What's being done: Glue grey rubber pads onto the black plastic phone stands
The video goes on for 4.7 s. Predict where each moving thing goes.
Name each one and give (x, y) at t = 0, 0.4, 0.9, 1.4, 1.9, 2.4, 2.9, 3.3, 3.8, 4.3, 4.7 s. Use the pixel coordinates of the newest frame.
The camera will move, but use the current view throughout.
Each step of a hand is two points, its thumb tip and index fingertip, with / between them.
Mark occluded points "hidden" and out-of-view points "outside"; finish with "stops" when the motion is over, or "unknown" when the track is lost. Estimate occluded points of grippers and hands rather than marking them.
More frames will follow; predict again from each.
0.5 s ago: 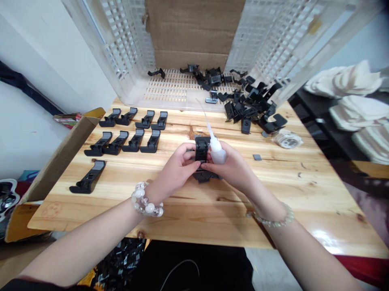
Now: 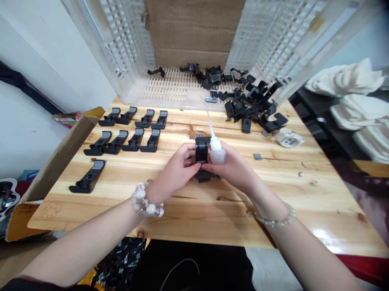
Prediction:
white glue bottle: (216, 150) (217, 150) (217, 150) (237, 143) (230, 148) (236, 141) (225, 147) (226, 148) (230, 146) stops
black phone stand: (202, 151) (202, 151) (202, 151) (205, 154) (211, 171) (205, 143) (207, 172) (200, 171) (197, 169) stops
left hand: (204, 165)/(204, 150) (204, 165)/(204, 150) (204, 163)/(203, 150) (206, 164)/(202, 150) (208, 158)/(210, 163) (188, 143)/(196, 143) (206, 158)/(214, 168) (206, 158)/(207, 171) (205, 159)/(205, 171) (203, 157)/(204, 168) (201, 156)/(204, 168)
right hand: (201, 166)/(203, 151) (202, 163)/(207, 152) (203, 162)/(210, 154) (220, 141)/(226, 139) (214, 152)/(219, 148) (217, 148)/(224, 142) (213, 157)/(215, 150) (209, 159)/(215, 153) (210, 153)/(217, 150) stops

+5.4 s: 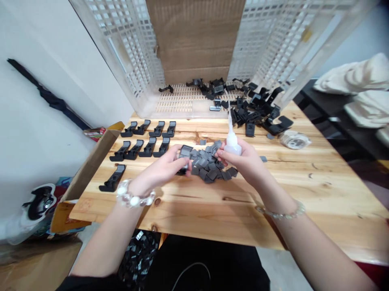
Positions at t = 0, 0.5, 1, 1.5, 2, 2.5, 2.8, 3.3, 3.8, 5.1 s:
white glue bottle: (232, 145) (233, 145) (251, 135) (316, 127) (268, 134) (238, 155) (233, 158) (237, 148) (231, 150) (232, 151)
black phone stand: (184, 159) (138, 177) stops
black phone stand: (250, 129) (250, 129) (250, 129) (252, 129) (220, 150) (196, 174) (204, 180) (205, 169) (195, 162) (193, 163)
left hand: (192, 158)/(190, 153) (146, 167)/(132, 156) (180, 145)/(179, 141) (253, 133)/(252, 134) (218, 131)/(220, 137) (211, 170)/(210, 161) (211, 161)/(216, 163) (220, 168)/(220, 167) (211, 161)/(211, 162) (211, 162)/(206, 162)
right hand: (215, 152)/(223, 149) (216, 151)/(222, 149) (235, 138)/(240, 136) (297, 124)/(306, 124) (251, 141)/(257, 136) (233, 170)/(237, 163) (227, 172)/(231, 166) (224, 161)/(227, 158) (216, 162)/(220, 153) (214, 165)/(218, 157)

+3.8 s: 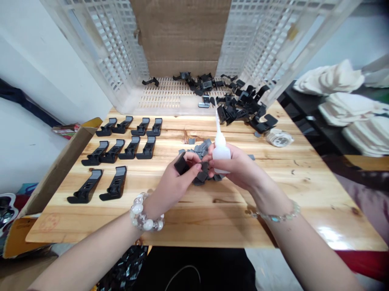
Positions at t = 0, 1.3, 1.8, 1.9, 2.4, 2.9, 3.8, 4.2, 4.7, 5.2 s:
white glue bottle: (221, 151) (222, 153) (214, 156) (212, 159) (210, 158) (240, 142) (248, 131) (271, 132) (268, 134) (268, 134)
black phone stand: (183, 165) (181, 167) (193, 174) (193, 174) (193, 166) (190, 162) (195, 168) (199, 174) stops
left hand: (201, 164)/(200, 165) (201, 165)/(195, 165) (187, 154)/(203, 164) (189, 155)/(202, 164) (197, 158)/(202, 160) (197, 155)/(204, 158) (203, 160)/(204, 170) (206, 167)/(206, 176) (208, 170)/(208, 179) (207, 170)/(210, 177)
right hand: (206, 165)/(210, 155) (204, 169)/(208, 160) (197, 171)/(205, 161) (194, 174)/(201, 163) (195, 170)/(199, 162) (230, 132)/(226, 131) (250, 121)/(253, 134) (266, 122)/(274, 132) (260, 125)/(271, 127) (256, 127)/(268, 128)

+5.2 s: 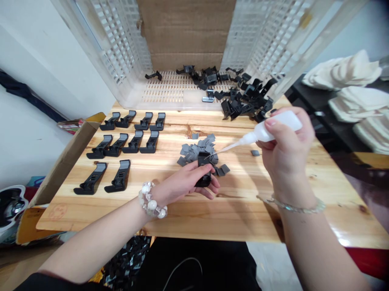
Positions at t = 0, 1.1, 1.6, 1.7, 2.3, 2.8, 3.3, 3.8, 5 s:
white glue bottle: (277, 127) (270, 134) (268, 120) (259, 120) (229, 146) (232, 145) (230, 148) (227, 148) (238, 142)
black phone stand: (204, 171) (201, 172) (204, 160) (205, 160) (205, 159) (206, 164) (206, 166) (206, 167) (198, 172)
grey rubber pad: hidden hidden hidden hidden (214, 153) (209, 153) (208, 155) (208, 155) (201, 157)
left hand: (211, 164)/(214, 172) (206, 167)/(216, 171) (208, 161)/(216, 161) (210, 160)/(218, 161) (212, 159)/(216, 161) (211, 164)/(214, 165) (210, 165)/(214, 165) (210, 165)/(213, 165) (208, 157)/(210, 158)
right hand: (265, 119)/(277, 121) (257, 125)/(268, 126) (270, 115)/(280, 120) (257, 120)/(265, 123) (212, 157)/(213, 152) (212, 153)/(216, 151) (211, 155)/(216, 154) (211, 156)/(215, 154) (216, 148)/(221, 149)

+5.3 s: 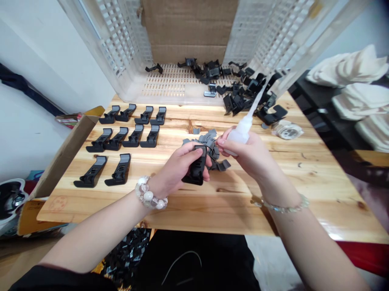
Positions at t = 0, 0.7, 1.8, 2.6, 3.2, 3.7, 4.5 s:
white glue bottle: (239, 135) (245, 129) (251, 126) (246, 127) (247, 128) (241, 132) (243, 129)
black phone stand: (196, 165) (146, 169) (141, 168) stops
bunch of black phone stands: (124, 137) (124, 137) (125, 135) (151, 128) (84, 189) hidden hidden
bunch of black phone stands: (134, 114) (134, 114) (134, 114) (134, 114) (134, 114) (134, 114) (159, 112)
grey rubber pad: (199, 150) hidden (146, 157) stops
left hand: (206, 150)/(206, 155) (147, 151)/(146, 143) (133, 122)/(112, 113) (161, 138)/(159, 121) (94, 196)/(120, 165) (114, 268)/(123, 238) (171, 113)/(157, 108)
right hand: (217, 141)/(222, 144) (223, 137)/(231, 140) (230, 132)/(235, 136) (229, 134)/(231, 136) (227, 138)/(232, 140) (220, 141)/(225, 145) (226, 137)/(232, 138)

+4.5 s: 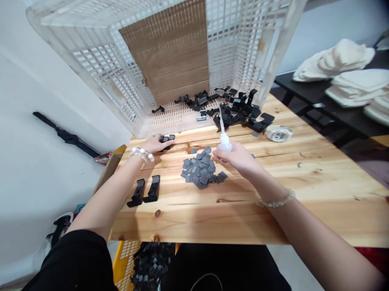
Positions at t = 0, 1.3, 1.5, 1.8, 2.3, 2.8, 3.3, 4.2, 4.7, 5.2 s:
white glue bottle: (225, 144) (223, 146) (222, 147) (221, 149) (226, 145) (220, 150) (212, 156) (208, 163) (208, 161) (220, 150)
black phone stand: (137, 193) (137, 193) (137, 193) (137, 193) (137, 193) (139, 188) (185, 171) (189, 184) (188, 185) (141, 157)
black phone stand: (118, 198) (118, 198) (118, 198) (118, 198) (130, 154) stops
bunch of black phone stands: (164, 141) (103, 262) outside hidden hidden hidden hidden hidden hidden hidden
right hand: (212, 153)/(219, 153) (211, 156)/(217, 157) (209, 157)/(215, 157) (208, 158)/(214, 157) (214, 153)/(221, 153) (207, 159)/(213, 159) (196, 165)/(198, 162) (194, 171)/(199, 173) (192, 172)/(197, 175) (204, 157)/(207, 159)

